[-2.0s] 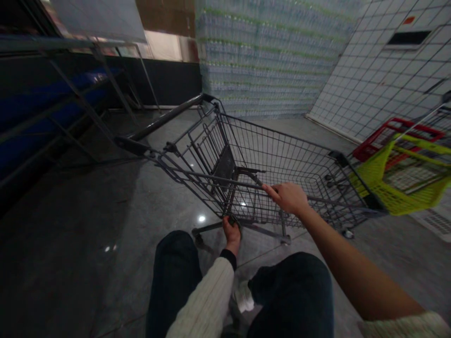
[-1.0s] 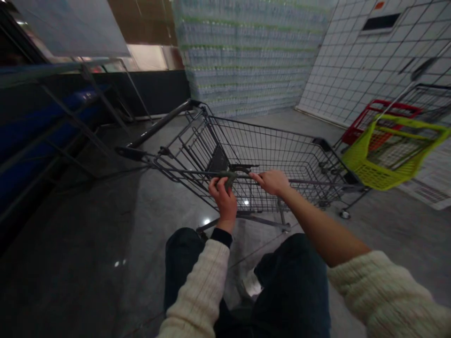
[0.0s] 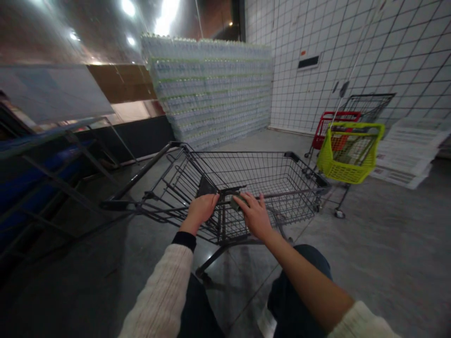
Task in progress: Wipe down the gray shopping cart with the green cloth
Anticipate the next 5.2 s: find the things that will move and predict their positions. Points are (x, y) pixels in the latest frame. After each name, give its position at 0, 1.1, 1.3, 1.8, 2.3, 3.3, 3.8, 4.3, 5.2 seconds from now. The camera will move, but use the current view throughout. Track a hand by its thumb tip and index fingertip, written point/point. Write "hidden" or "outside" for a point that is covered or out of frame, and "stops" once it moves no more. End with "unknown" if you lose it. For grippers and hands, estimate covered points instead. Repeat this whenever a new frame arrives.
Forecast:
green cloth: (236, 203) (230, 210) (246, 214) (240, 208) (259, 203) (243, 208) (234, 207) (255, 207) (265, 220)
left hand: (217, 194)/(214, 199) (221, 195)/(213, 201) (225, 198)/(213, 207) stops
right hand: (247, 209)/(235, 197) (242, 214)/(229, 211) (251, 221)/(240, 222) (246, 214)/(235, 213) (265, 211)/(256, 209) (251, 217)/(241, 213) (239, 216)/(230, 214) (260, 215)/(251, 211) (266, 224)/(260, 221)

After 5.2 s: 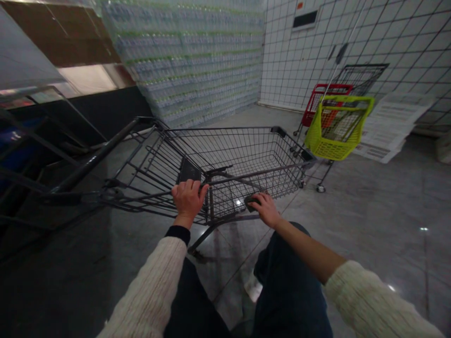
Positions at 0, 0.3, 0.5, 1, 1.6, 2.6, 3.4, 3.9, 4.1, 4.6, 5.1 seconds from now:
green cloth: (251, 202) (237, 204) (237, 208) (237, 211) (248, 197) (259, 197) (224, 191) (245, 206) (234, 208) (259, 203) (252, 203)
right hand: (253, 205)/(246, 203) (241, 210)/(235, 209) (240, 213)/(232, 213) (239, 215)/(233, 214) (251, 207)/(245, 206) (259, 202)/(255, 203) (233, 199)/(223, 198) (247, 212)/(242, 213) (237, 214)/(231, 213) (259, 208)/(256, 210) (256, 210)/(253, 211)

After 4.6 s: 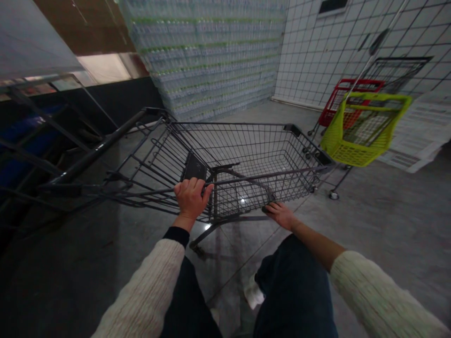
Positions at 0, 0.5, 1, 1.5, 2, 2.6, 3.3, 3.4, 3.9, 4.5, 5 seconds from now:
green cloth: (267, 208) (259, 207) (242, 200) (239, 184) (236, 171) (266, 177) (264, 179) (236, 181) (290, 187) (250, 209) (237, 209)
gray shopping cart: (227, 168) (225, 169) (224, 168) (221, 169) (219, 167) (214, 172) (209, 173) (210, 173) (203, 174) stops
left hand: (211, 186)/(204, 187) (209, 186)/(201, 187) (205, 183)/(198, 185) (202, 181)/(199, 179) (205, 182)/(199, 182) (218, 186)/(213, 182) (213, 182)/(206, 186) (212, 183)/(206, 187) (206, 185)/(202, 187) (202, 184)/(198, 190) (203, 185)/(198, 190)
right hand: (266, 215)/(262, 215) (263, 215)/(259, 216) (245, 209)/(237, 208) (246, 195)/(236, 193) (243, 187)/(232, 173) (271, 189)/(266, 171) (269, 192)/(264, 172) (245, 194)/(238, 175) (298, 199)/(285, 180) (253, 217)/(244, 214) (244, 215)/(234, 213)

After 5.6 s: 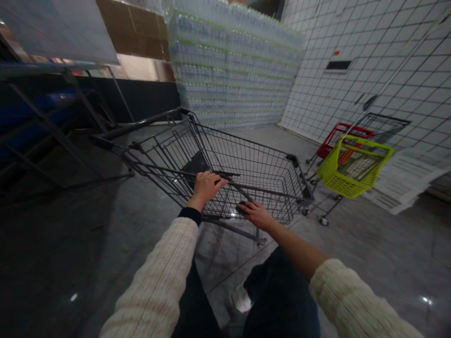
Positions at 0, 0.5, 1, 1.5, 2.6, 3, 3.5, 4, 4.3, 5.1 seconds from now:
green cloth: (242, 207) (262, 201) (253, 193) (273, 200) (241, 184) (281, 199) (304, 196) (252, 181) (252, 197) (245, 212)
right hand: (246, 215)/(239, 213) (267, 209)/(257, 204) (258, 206)/(249, 202) (280, 213)/(270, 207) (249, 194)/(241, 187) (287, 207)/(277, 200) (309, 207)/(300, 192) (258, 195)/(252, 180) (255, 209)/(247, 205) (249, 217)/(241, 215)

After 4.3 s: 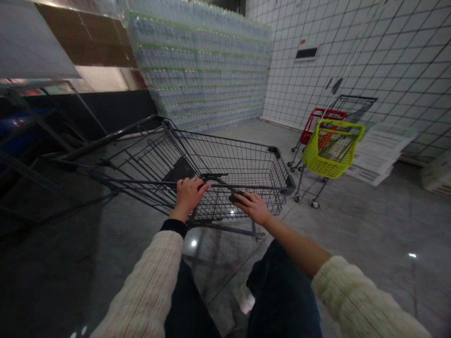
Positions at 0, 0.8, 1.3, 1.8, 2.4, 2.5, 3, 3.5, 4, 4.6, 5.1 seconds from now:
green cloth: (236, 197) (232, 213) (241, 211) (254, 209) (245, 218) (232, 209) (227, 208) (233, 217) (238, 218) (245, 215) (253, 215)
right hand: (240, 208)/(232, 205) (236, 217)/(229, 216) (246, 216)/(239, 215) (261, 214)/(253, 213) (251, 223)/(243, 221) (239, 217)/(230, 216) (233, 216)/(223, 214) (236, 224)/(230, 224) (238, 223)/(234, 223) (248, 222)/(241, 220) (259, 221)/(252, 220)

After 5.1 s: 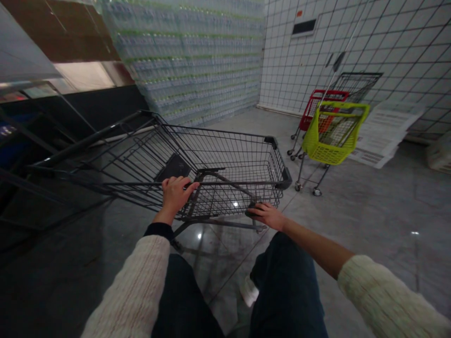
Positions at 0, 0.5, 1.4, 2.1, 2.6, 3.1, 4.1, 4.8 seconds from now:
green cloth: (252, 210) (256, 204) (218, 214) (245, 214) (255, 212) (234, 197) (200, 200) (245, 219)
gray shopping cart: (206, 169) (206, 169) (205, 171) (204, 170) (204, 171) (203, 172) stops
right hand: (258, 217)/(250, 216) (263, 214)/(257, 214) (223, 221)/(218, 221) (250, 221)/(248, 221) (258, 219)/(257, 220) (242, 211)/(234, 207) (204, 213)/(197, 211) (243, 225)/(244, 227)

